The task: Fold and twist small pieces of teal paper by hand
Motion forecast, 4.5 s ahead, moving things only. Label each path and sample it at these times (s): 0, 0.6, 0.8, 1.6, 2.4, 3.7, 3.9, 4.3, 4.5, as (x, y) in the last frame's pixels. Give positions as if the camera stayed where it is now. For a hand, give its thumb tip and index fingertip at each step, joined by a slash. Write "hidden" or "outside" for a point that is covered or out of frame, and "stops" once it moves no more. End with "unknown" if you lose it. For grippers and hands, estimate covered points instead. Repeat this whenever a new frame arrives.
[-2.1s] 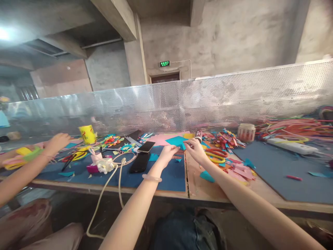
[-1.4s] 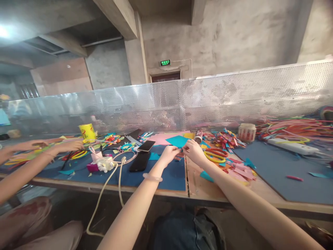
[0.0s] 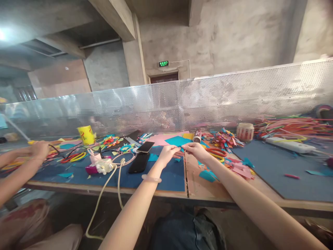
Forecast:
small teal paper piece: (182, 149) (182, 151) (182, 151) (181, 148) (180, 148) (175, 152) (176, 150) (177, 151) (181, 149)
left hand: (182, 148)/(182, 151) (183, 149)/(182, 151) (183, 150)/(182, 152) (182, 150)/(181, 151) (178, 146)/(179, 150) (175, 155)/(174, 151) (176, 152)/(175, 151) (176, 154)/(177, 153) (163, 149)/(165, 147)
right hand: (184, 147)/(183, 150) (183, 146)/(182, 150) (183, 146)/(183, 150) (182, 145)/(183, 149) (181, 147)/(182, 150) (178, 151)/(178, 152) (177, 152)/(176, 146) (176, 154)/(178, 154) (180, 151)/(181, 152)

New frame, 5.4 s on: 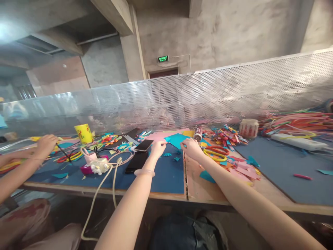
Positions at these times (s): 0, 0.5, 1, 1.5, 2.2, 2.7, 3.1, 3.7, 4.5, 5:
left hand: (165, 145)/(168, 144) (176, 145)/(176, 142) (173, 139)/(174, 140) (177, 145)/(175, 141) (178, 145)/(178, 147) (177, 143)/(178, 146) (179, 147)/(179, 146) (178, 148)/(177, 145) (177, 146)/(177, 142) (178, 146)/(176, 142)
right hand: (180, 144)/(182, 149) (179, 142)/(180, 145) (180, 144)/(175, 139) (178, 142)/(177, 144) (178, 145)/(179, 145) (179, 144)/(180, 144) (178, 144)/(180, 144) stops

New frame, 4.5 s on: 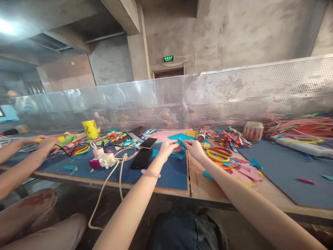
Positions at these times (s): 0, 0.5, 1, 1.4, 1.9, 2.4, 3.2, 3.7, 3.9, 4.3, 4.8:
right hand: (182, 141)/(180, 145) (184, 141)/(181, 142) (186, 142)/(183, 144) (186, 141)/(183, 145) (183, 144)/(182, 146) (184, 143)/(184, 146) (184, 145)/(185, 147) (182, 145)/(184, 148) (181, 146)/(185, 147) (181, 145)/(184, 147) (182, 144)/(188, 148)

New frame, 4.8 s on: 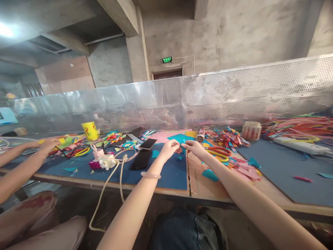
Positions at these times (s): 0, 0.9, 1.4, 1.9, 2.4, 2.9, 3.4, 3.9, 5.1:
left hand: (181, 145)/(180, 146) (184, 149)/(183, 149) (180, 145)/(179, 146) (180, 144)/(180, 147) (178, 145)/(177, 145) (178, 146)/(178, 138) stops
right hand: (182, 145)/(187, 149) (186, 141)/(187, 147) (179, 149)/(181, 140) (181, 144)/(181, 148) (184, 142)/(183, 141) (185, 144)/(183, 140) (183, 144)/(183, 137) (183, 145)/(181, 140) (183, 144)/(181, 141)

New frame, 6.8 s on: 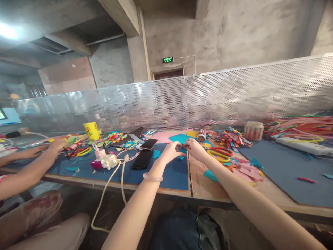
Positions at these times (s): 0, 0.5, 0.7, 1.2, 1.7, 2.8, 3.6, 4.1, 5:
small teal paper piece: (183, 147) (182, 147) (181, 145) (181, 142) (180, 140) (181, 143) (181, 144) stops
left hand: (185, 155)/(183, 148) (181, 151)/(183, 144) (182, 149)/(182, 144) (182, 145)/(181, 140) (182, 142)/(176, 141) (180, 142)/(180, 145) (182, 145)/(182, 147) (184, 147)/(184, 149) (182, 144)/(181, 146)
right hand: (185, 147)/(183, 148) (184, 146)/(183, 147) (184, 146)/(183, 145) (184, 140)/(182, 142) (182, 143)/(184, 140) (182, 144)/(182, 142) (181, 144)/(182, 142) (182, 143)/(182, 145) (181, 147)/(186, 152)

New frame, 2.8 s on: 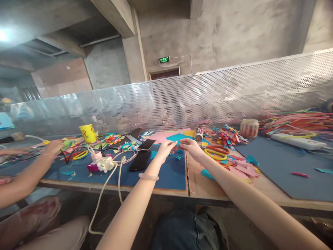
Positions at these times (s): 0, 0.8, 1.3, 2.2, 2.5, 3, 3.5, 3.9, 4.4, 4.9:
right hand: (179, 144)/(179, 142) (178, 144)/(179, 142) (179, 143)/(180, 145) (178, 147)/(183, 152) (182, 142)/(184, 147) (181, 142)/(181, 142) (181, 141)/(180, 140) stops

